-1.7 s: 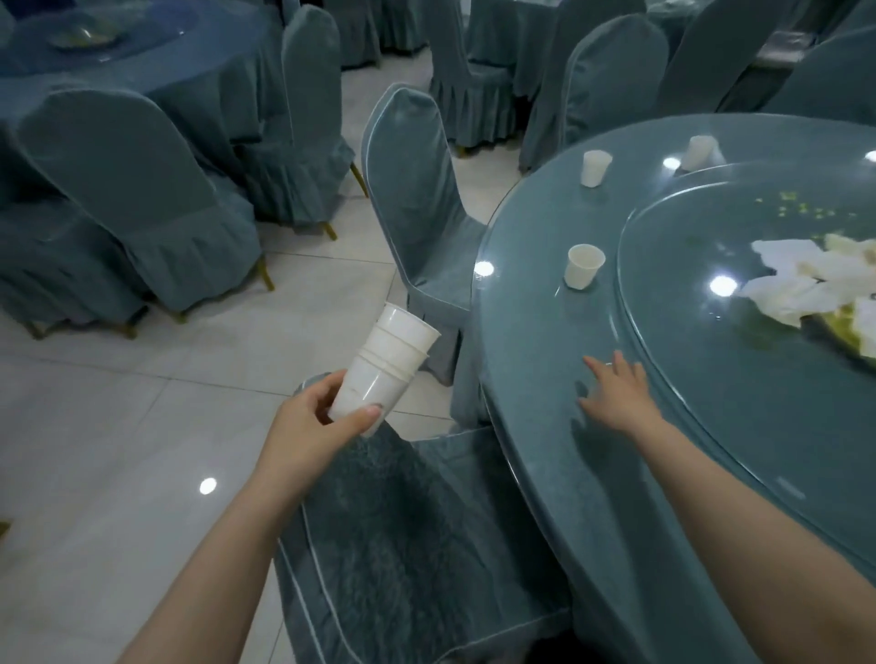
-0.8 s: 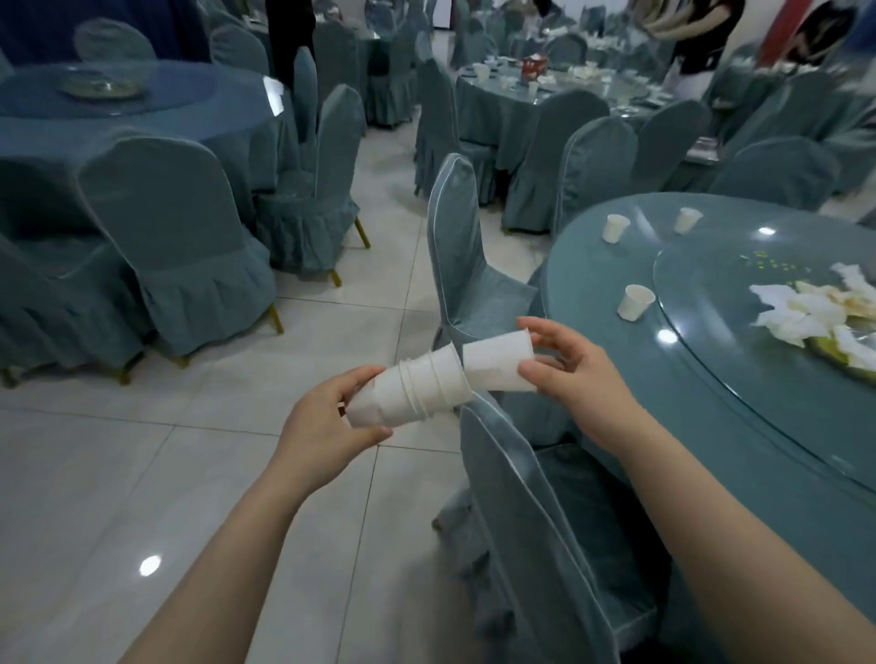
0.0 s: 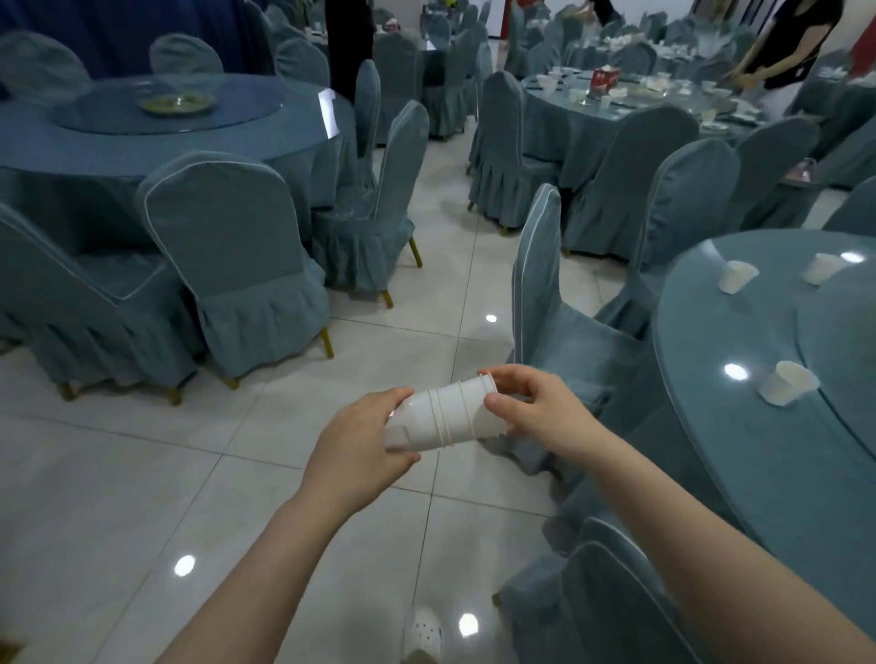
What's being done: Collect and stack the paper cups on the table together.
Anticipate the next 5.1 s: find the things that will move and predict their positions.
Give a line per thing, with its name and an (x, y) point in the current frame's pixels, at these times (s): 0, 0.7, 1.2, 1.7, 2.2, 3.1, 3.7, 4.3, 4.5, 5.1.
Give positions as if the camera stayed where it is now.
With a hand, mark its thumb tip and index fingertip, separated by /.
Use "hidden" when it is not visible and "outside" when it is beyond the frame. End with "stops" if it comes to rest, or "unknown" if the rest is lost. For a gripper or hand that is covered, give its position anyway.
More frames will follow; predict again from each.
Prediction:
stack of white paper cups: (438, 416) (544, 262) (621, 214) (661, 207) (673, 194) (704, 207) (679, 191) (586, 149) (512, 148) (452, 127)
white paper cup: (787, 383) (787, 383) (787, 383) (754, 359) (732, 260) (817, 257) (756, 190) hidden hidden hidden
white paper cup: (736, 277) (736, 277) (736, 277) (736, 277) (736, 277) (812, 265) (746, 197) hidden hidden hidden
white paper cup: (823, 268) (823, 268) (823, 268) (823, 268) (823, 268) (823, 268) (728, 198) hidden hidden hidden
left hand: (421, 454)/(416, 388) (533, 281)/(535, 250) (603, 230)/(613, 206) (647, 220)/(657, 200) (662, 207)/(669, 188) (693, 220)/(702, 201) (671, 203)/(674, 186) (572, 160)/(571, 142) (500, 159)/(498, 142) (441, 137)/(440, 123)
right hand: (483, 398)/(479, 374) (612, 303)/(609, 297) (714, 341)/(737, 342) (752, 349)/(771, 345) (717, 261)/(737, 251) (797, 264)/(821, 248) (735, 194)/(756, 179) (600, 142)/(608, 136) (527, 135)/(533, 135) (488, 118)/(487, 122)

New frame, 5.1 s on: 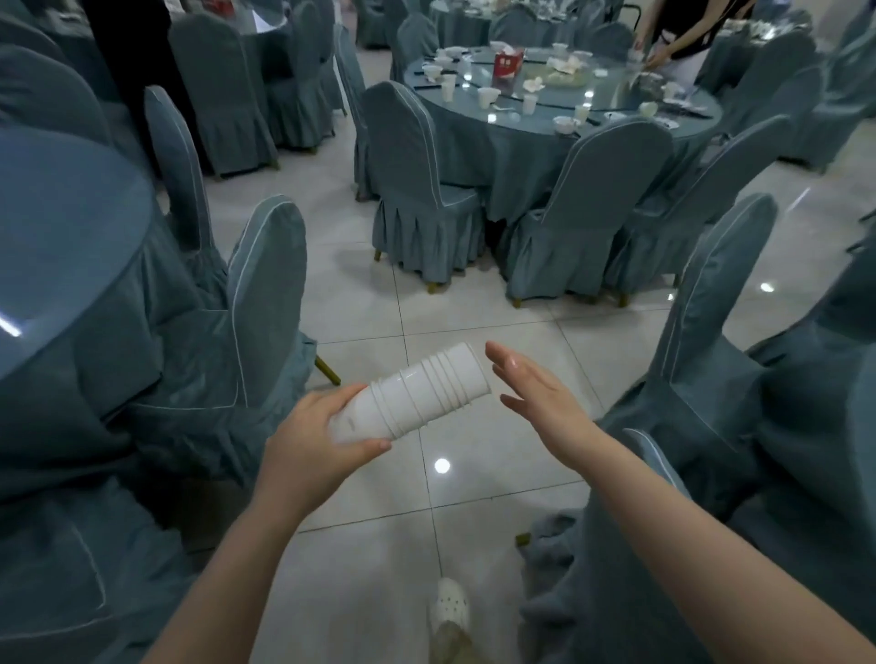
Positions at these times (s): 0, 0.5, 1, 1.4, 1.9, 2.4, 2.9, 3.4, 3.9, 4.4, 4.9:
stack of white paper cups: (409, 396) (494, 206) (591, 123) (725, 84) (845, 72) outside outside outside outside outside outside
left hand: (389, 442)/(371, 389) (476, 236)/(470, 204) (573, 147)/(576, 124) (706, 96)/(713, 93) (820, 87)/(827, 81) outside outside outside outside outside outside
right hand: (504, 358)/(489, 340) (558, 212)/(552, 197) (656, 148)/(655, 137) (792, 137)/(797, 124) outside outside outside outside outside outside outside

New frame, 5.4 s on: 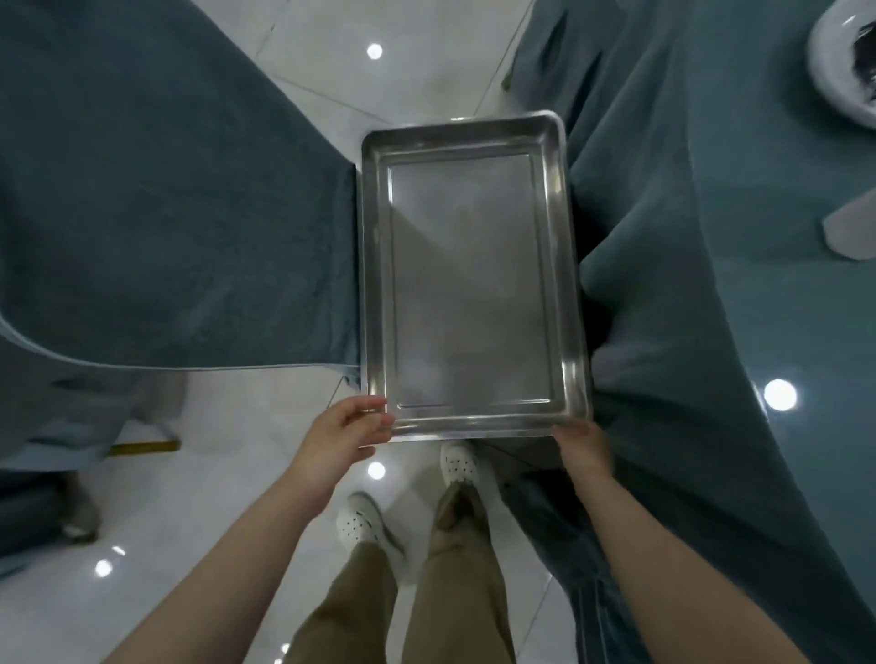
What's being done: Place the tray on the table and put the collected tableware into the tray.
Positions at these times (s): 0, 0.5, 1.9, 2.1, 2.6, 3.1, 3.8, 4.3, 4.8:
steel tray: (469, 278) (463, 278) (331, 211) (336, 4) hidden hidden outside outside outside
left hand: (379, 414)/(384, 400) (383, 422)/(366, 393) outside unknown
right hand: (555, 427)/(551, 427) (552, 422)/(588, 399) outside unknown

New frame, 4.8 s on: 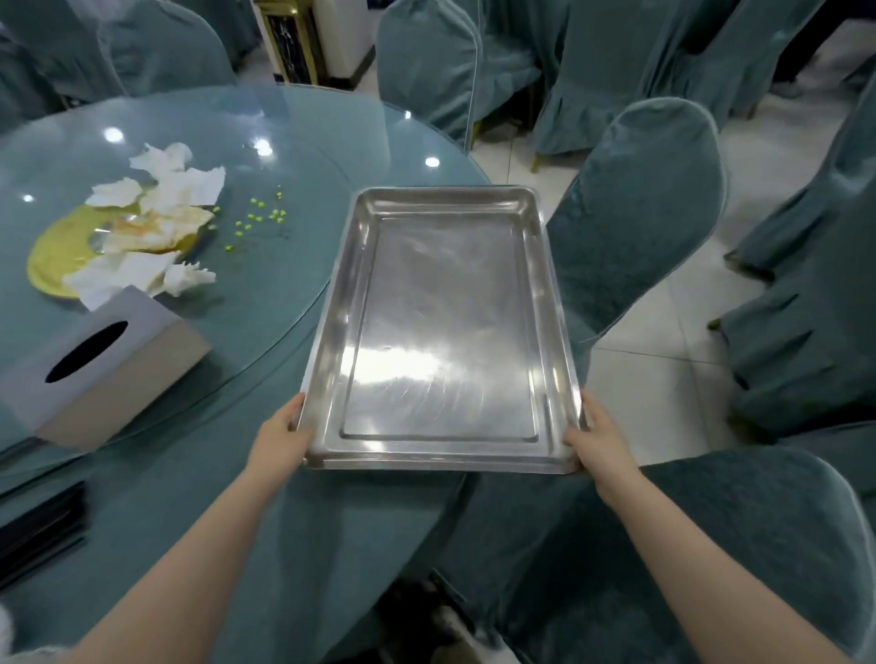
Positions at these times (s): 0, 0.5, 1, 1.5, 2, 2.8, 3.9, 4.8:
stack of white paper cups: outside outside outside outside outside (198, 517) (422, 326) (364, 269)
steel tray: (442, 326) (430, 324) (427, 306) (465, 315) stops
small white plate with scraps: outside outside outside outside outside outside (276, 358) (342, 372)
left hand: (308, 426)/(315, 387) (301, 459)/(307, 427) (268, 481)/(260, 443) (103, 577)/(93, 539) outside outside (228, 388)/(223, 360) (304, 379)/(295, 365)
right hand: (567, 438)/(567, 387) (554, 410)/(539, 408) (528, 417)/(514, 421) (420, 485)/(400, 494) outside/(63, 593) (150, 572)/(162, 503) (403, 295)/(423, 319) (371, 358)/(371, 346)

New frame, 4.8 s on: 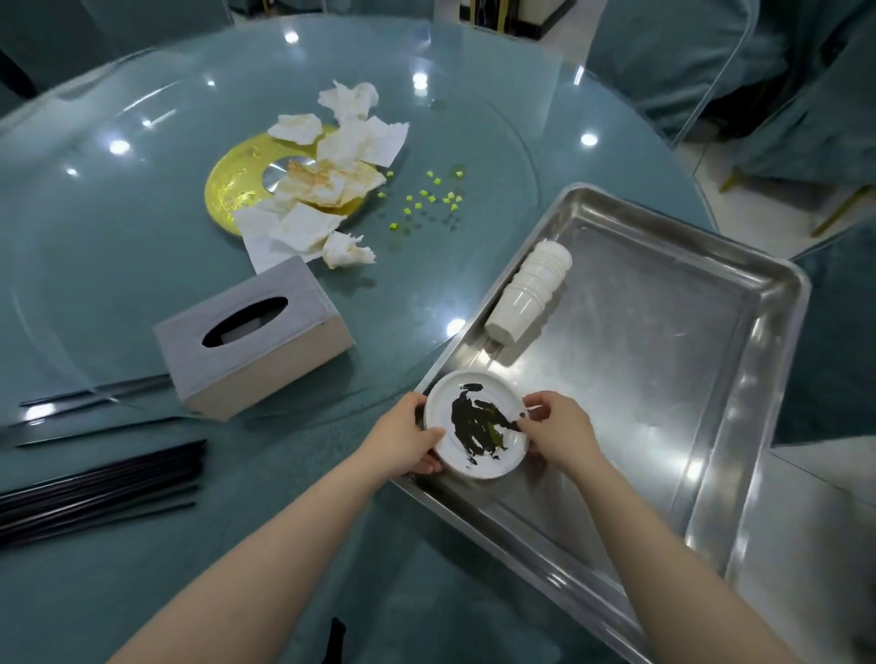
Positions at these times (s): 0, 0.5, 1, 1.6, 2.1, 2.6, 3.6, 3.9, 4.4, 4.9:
bunch of black chopsticks: (99, 490) (99, 490) (99, 490) (99, 490) (99, 490) (91, 492) (142, 540) (152, 557) (209, 497) (432, 424)
left hand: (440, 428)/(433, 404) (280, 457)/(292, 448) (46, 529)/(51, 504) (88, 531)/(17, 470) (82, 528)/outside (78, 532)/(13, 479) (88, 577)/(68, 548) (88, 592)/(77, 569) (89, 541)/(86, 505) (244, 390)/(278, 379)
right hand: (517, 422)/(518, 405) (488, 425)/(478, 418) (181, 482)/(183, 462) (48, 439)/(42, 399) (73, 430)/(56, 397) (96, 540)/(99, 445) (132, 558)/(138, 516) (146, 556)/(147, 533) (221, 508)/(210, 492) (443, 466)/(443, 458)

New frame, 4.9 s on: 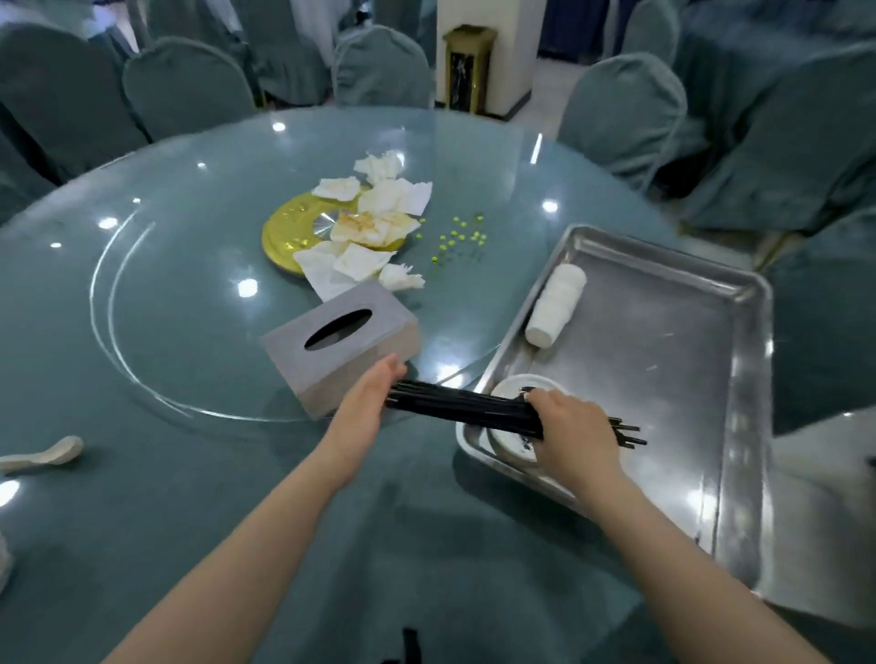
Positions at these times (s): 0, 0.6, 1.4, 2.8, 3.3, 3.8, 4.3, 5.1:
bunch of black chopsticks: (500, 413) (625, 400) (605, 359) stops
stacked white bowls with scraps: hidden hidden hidden outside outside (91, 512) (311, 459) (530, 441)
stacked white spoons: (44, 455) (44, 455) (44, 455) (48, 450) (116, 466) (290, 438) (550, 423) hidden
left hand: (385, 360)/(404, 355) (493, 382)/(487, 373) (417, 391)/(425, 382) outside outside (52, 558)/(61, 532) (269, 494)/(283, 474) (492, 449)/(498, 435)
right hand: (536, 425)/(535, 419) (624, 423)/(628, 422) (561, 377)/(557, 366) (53, 469)/(32, 427) (150, 466)/(104, 456) (312, 461)/(288, 432) (563, 455)/(560, 426) (567, 436)/(551, 441)

